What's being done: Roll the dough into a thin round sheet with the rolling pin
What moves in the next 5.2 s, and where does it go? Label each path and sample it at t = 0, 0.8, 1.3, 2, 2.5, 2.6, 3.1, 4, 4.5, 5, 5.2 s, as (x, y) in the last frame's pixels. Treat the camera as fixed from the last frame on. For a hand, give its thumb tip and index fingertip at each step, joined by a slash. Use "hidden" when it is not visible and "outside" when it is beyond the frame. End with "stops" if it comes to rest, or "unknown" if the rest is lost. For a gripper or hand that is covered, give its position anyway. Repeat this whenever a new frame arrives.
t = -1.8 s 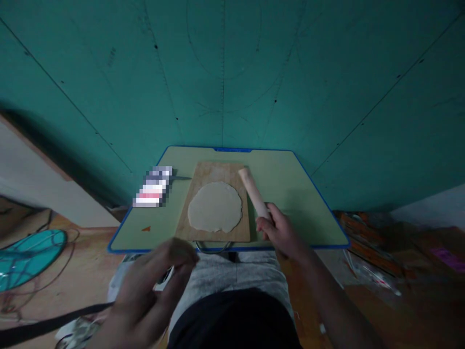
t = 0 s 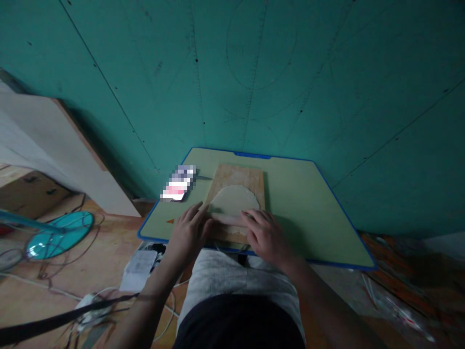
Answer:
wooden rolling pin: (228, 220) (235, 224) (234, 219) (239, 221) (244, 221) (244, 218) (243, 202) (242, 199) (240, 211) (241, 213) (244, 218)
left hand: (209, 220)/(210, 208) (215, 219)/(215, 202) (215, 209)/(214, 194) (213, 210)/(217, 206) (215, 208)/(220, 206) (217, 203)/(218, 201) (222, 177)/(221, 181) (215, 187)/(214, 192) (206, 206)/(205, 211) (206, 207)/(206, 205) (214, 215)/(217, 203)
right hand: (250, 227)/(237, 215) (258, 224)/(253, 213) (259, 212)/(252, 205) (271, 219)/(266, 211) (276, 221)/(272, 205) (276, 219)/(271, 203) (273, 193)/(267, 181) (271, 195)/(264, 189) (270, 223)/(269, 206) (268, 224)/(267, 211) (271, 223)/(270, 211)

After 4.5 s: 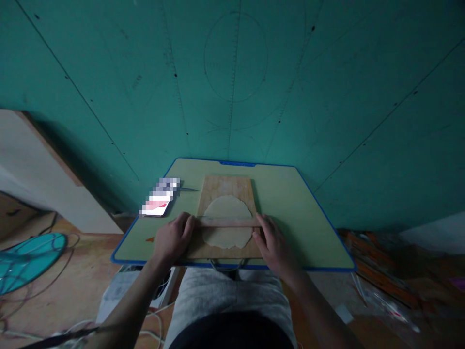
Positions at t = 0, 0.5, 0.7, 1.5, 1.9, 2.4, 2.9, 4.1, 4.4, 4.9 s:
wooden rolling pin: (226, 222) (227, 224) (229, 229) (230, 208) (230, 201) (231, 205) (228, 216) (229, 222) stops
left hand: (189, 219)/(189, 225) (190, 220)/(191, 218) (197, 229)/(201, 216) (223, 199)/(217, 189) (222, 185)/(215, 183) (219, 193)/(214, 192) (220, 216)/(215, 205) (213, 237)/(213, 216) (198, 225)/(194, 211) (198, 224)/(194, 216)
right hand: (255, 232)/(254, 215) (254, 233)/(253, 220) (256, 232)/(255, 220) (254, 193)/(250, 184) (251, 183)/(248, 176) (250, 191)/(247, 184) (249, 209)/(243, 203) (252, 227)/(250, 214) (254, 227)/(251, 214) (257, 227)/(251, 213)

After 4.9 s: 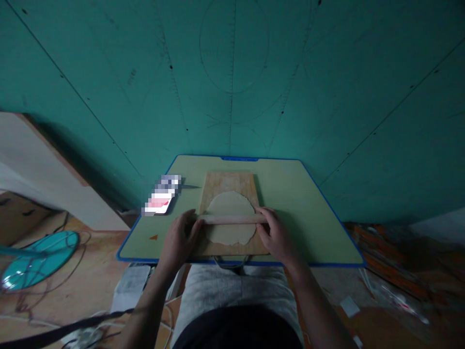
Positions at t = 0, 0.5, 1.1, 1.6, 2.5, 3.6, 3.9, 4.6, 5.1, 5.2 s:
left hand: (200, 221)/(197, 213) (194, 220)/(191, 213) (190, 219)/(190, 215) (190, 223)/(192, 216) (190, 225)/(191, 216) (193, 225)/(193, 211) stops
right hand: (260, 223)/(254, 209) (268, 218)/(262, 210) (268, 214)/(263, 216) (267, 214)/(265, 211) (267, 217)/(267, 213) (268, 219)/(265, 210) (267, 219)/(265, 210) (268, 218)/(265, 209) (269, 217)/(266, 205) (269, 217)/(267, 205)

